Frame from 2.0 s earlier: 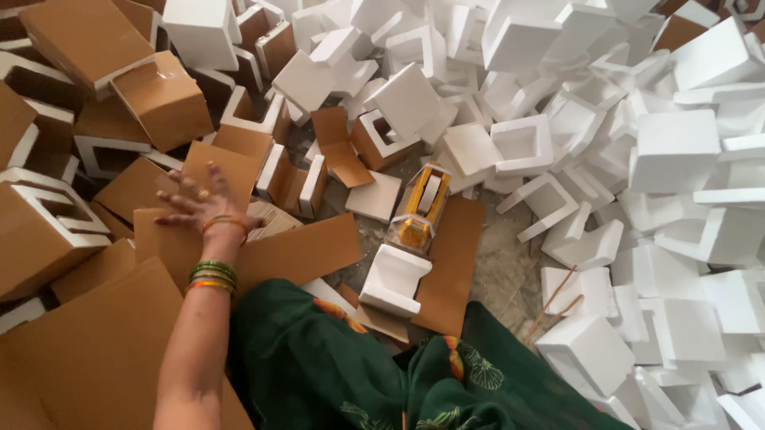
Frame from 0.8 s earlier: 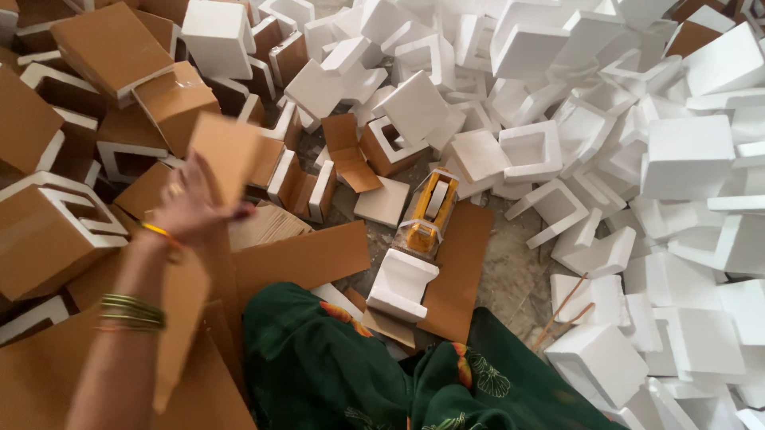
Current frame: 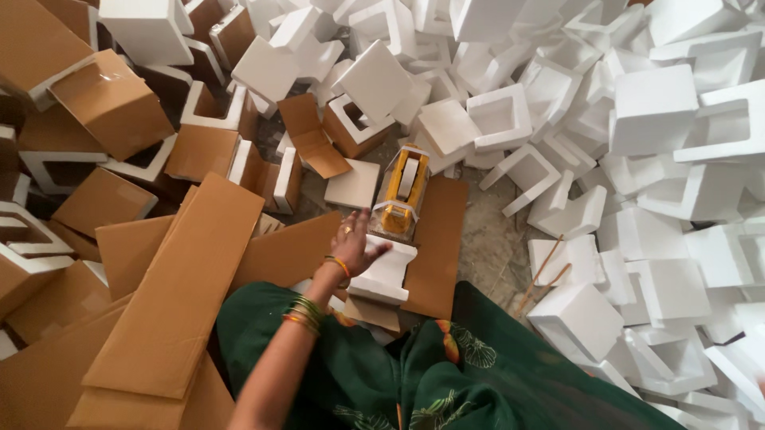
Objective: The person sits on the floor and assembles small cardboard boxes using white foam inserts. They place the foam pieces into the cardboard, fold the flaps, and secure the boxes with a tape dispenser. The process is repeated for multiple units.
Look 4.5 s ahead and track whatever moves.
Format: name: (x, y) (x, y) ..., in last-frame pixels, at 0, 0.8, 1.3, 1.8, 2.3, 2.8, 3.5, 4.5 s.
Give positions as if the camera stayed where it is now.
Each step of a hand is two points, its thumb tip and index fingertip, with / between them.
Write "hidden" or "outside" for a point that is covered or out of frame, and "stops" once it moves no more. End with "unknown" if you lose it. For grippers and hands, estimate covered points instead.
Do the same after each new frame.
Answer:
brown cardboard liner piece: hidden hidden hidden hidden hidden hidden (489, 277) (409, 243)
short brown cardboard piece: hidden hidden hidden hidden hidden hidden (510, 277) (542, 285)
short pale tan cardboard piece: hidden hidden hidden hidden hidden hidden (528, 286) (498, 262)
stack of tan cardboard strips: hidden hidden (610, 332) (626, 352) (581, 328) (593, 326) (602, 324) (602, 324)
thin wooden stick: (551, 283) (551, 283) (553, 276) (555, 269) (557, 263) (555, 263) hidden hidden
left hand: (388, 250)/(362, 214) (364, 241)/(364, 260) (367, 242)/(360, 256) (361, 238)/(358, 242) (358, 242)/(355, 238) (362, 243)/(359, 240) (516, 333)/(467, 250) (383, 245)/(433, 245)

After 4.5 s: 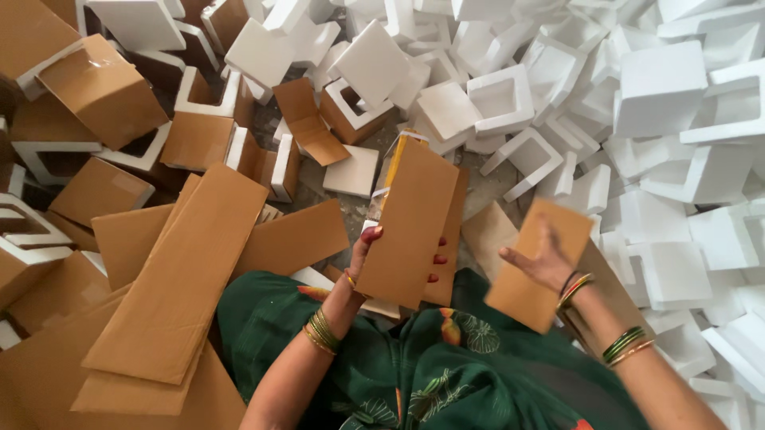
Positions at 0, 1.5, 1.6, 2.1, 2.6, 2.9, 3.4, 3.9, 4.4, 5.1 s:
white U-shaped foam insert: (371, 257) (381, 247) (382, 242) (379, 245) (374, 245) (373, 242) (375, 250) (374, 249) (375, 246) (380, 242)
brown cardboard liner piece: (406, 225) (382, 247) (384, 244) (383, 251) (379, 253) (378, 251) (379, 256) (378, 254) (381, 253) (382, 248)
short brown cardboard piece: (539, 265) (489, 229) stops
left hand: (380, 227)/(431, 227) (363, 247)/(352, 238) (366, 241)/(354, 235) (364, 240)/(359, 236) (355, 242)/(355, 223) (359, 239)/(356, 225) (366, 250)/(362, 223) (367, 242)/(363, 228) (377, 240)/(355, 206) (376, 218)/(374, 216)
right hand: (503, 250)/(542, 212) (388, 250)/(401, 258) (388, 250)/(402, 257) (391, 251)/(405, 249) (380, 265)/(392, 265) (368, 286)/(371, 266) (380, 286)/(373, 275) (371, 263)/(382, 241) (395, 231)/(398, 226) (389, 230)/(401, 214)

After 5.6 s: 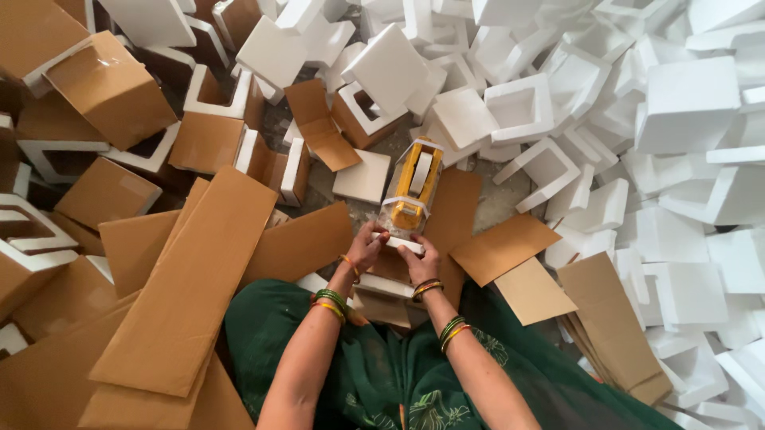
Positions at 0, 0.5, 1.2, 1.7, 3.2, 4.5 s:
left hand: (386, 234)/(383, 231) (383, 233)/(384, 221) (396, 245)/(405, 233) (398, 246)/(405, 234) (399, 247)/(404, 233) (406, 255)/(398, 234)
right hand: (400, 246)/(411, 234) (402, 246)/(412, 234) (565, 191)/(622, 203) (427, 197)/(424, 204) (410, 272)/(409, 266) (413, 226)/(411, 229)

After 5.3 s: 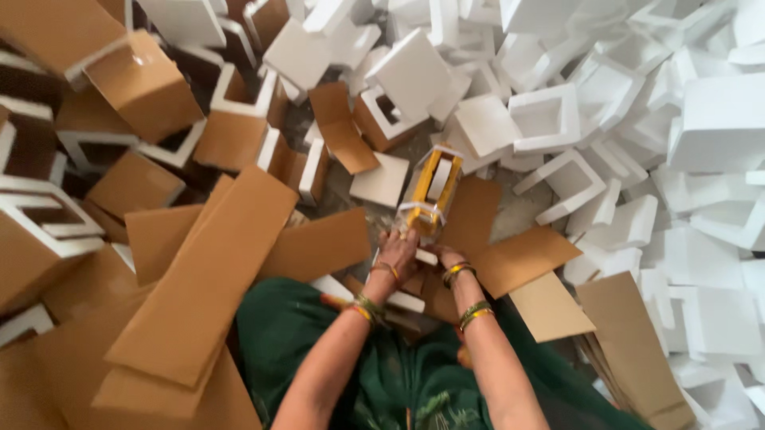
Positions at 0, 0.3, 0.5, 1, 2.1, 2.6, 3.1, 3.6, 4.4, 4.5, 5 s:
white U-shaped foam insert: (402, 277) (398, 273) (401, 273) (407, 276) (413, 280) (418, 282) (413, 281) (412, 282) (444, 291) (446, 288) (438, 295)
brown cardboard liner piece: (408, 281) (406, 276) (408, 276) (407, 276) (409, 279) (415, 281) (413, 281) (412, 282) (443, 307) (448, 294) (433, 297)
left hand: (419, 264)/(415, 241) (412, 266)/(413, 241) (419, 265)/(412, 238) (397, 242)/(401, 237) (408, 249)/(410, 241) (405, 258)/(408, 244) (405, 264)/(401, 244) (402, 266)/(404, 246) (436, 281)/(439, 234) (438, 290)/(435, 229) (423, 278)/(415, 236)
right hand: (425, 239)/(419, 244) (432, 261)/(429, 254) (437, 259)/(434, 243) (432, 271)/(438, 265) (406, 275)/(408, 272) (418, 245)/(422, 245) (411, 245)/(421, 241) (409, 252)/(414, 245) (446, 278)/(452, 234) (460, 269)/(468, 225) (450, 280)/(452, 255)

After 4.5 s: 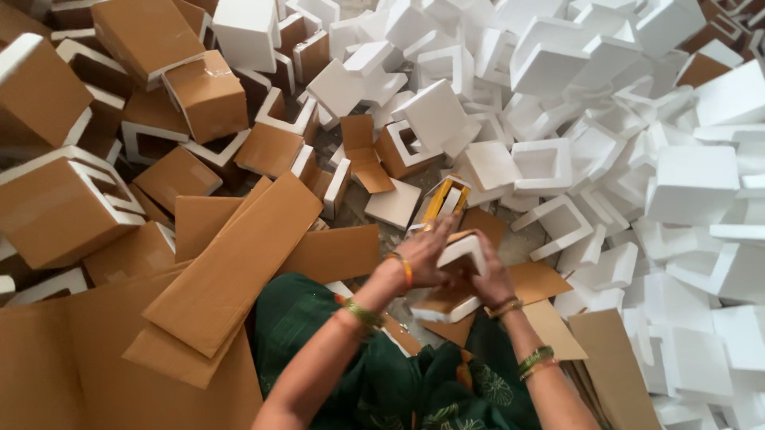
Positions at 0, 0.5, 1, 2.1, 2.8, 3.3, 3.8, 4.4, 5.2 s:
white U-shaped foam insert: (449, 278) (441, 285) (419, 281) (412, 281) (411, 278) (409, 275) (404, 278) (405, 276) (408, 290)
brown cardboard liner piece: (451, 284) (436, 286) (417, 281) (414, 283) (417, 281) (413, 280) (412, 283) (413, 283) (412, 296)
left hand: (444, 274)/(451, 219) (434, 259)/(433, 222) (421, 258)/(417, 252) (415, 261)/(424, 249) (416, 261)/(427, 252) (425, 268)/(426, 249) (431, 272)/(421, 247) (429, 270)/(416, 247) (424, 283)/(423, 256)
right hand: (462, 268)/(476, 231) (451, 280)/(456, 258) (431, 268)/(441, 258) (431, 261)/(432, 258) (440, 234)/(438, 233) (423, 277)/(422, 277) (433, 246)/(432, 248) (429, 246)/(428, 251) (426, 278)/(429, 279)

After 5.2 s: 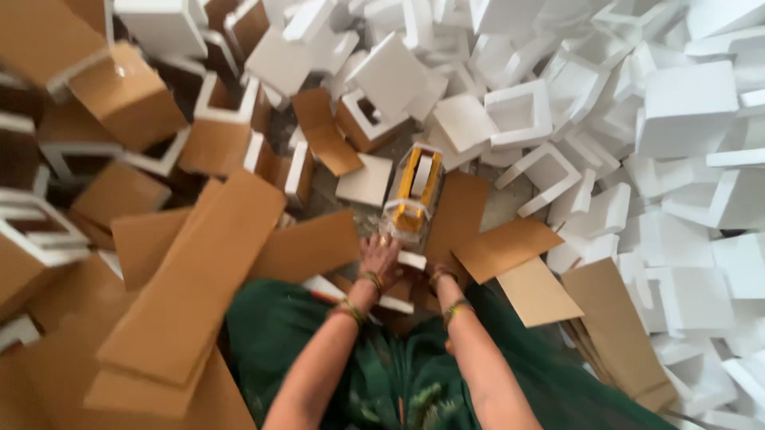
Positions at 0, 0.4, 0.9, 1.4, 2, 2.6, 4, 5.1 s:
white U-shaped foam insert: (392, 279) (395, 272) (400, 270) (403, 268) (407, 275) (405, 276) (402, 256) (405, 251)
brown cardboard liner piece: (398, 284) (396, 276) (400, 270) (396, 267) (403, 276) (404, 277) (403, 261) (405, 256)
left hand: (406, 272)/(400, 243) (397, 254)/(397, 230) (383, 250)/(386, 232) (386, 250)/(391, 233) (394, 259)/(395, 239) (395, 259)/(395, 238) (386, 270)/(372, 250) (388, 269)/(381, 254)
right hand: (409, 261)/(413, 260) (411, 262)/(418, 243) (426, 198)/(427, 199) (398, 270)/(398, 266) (404, 233)/(412, 231) (403, 234)/(412, 236) (387, 311)/(387, 308) (442, 250)/(438, 250)

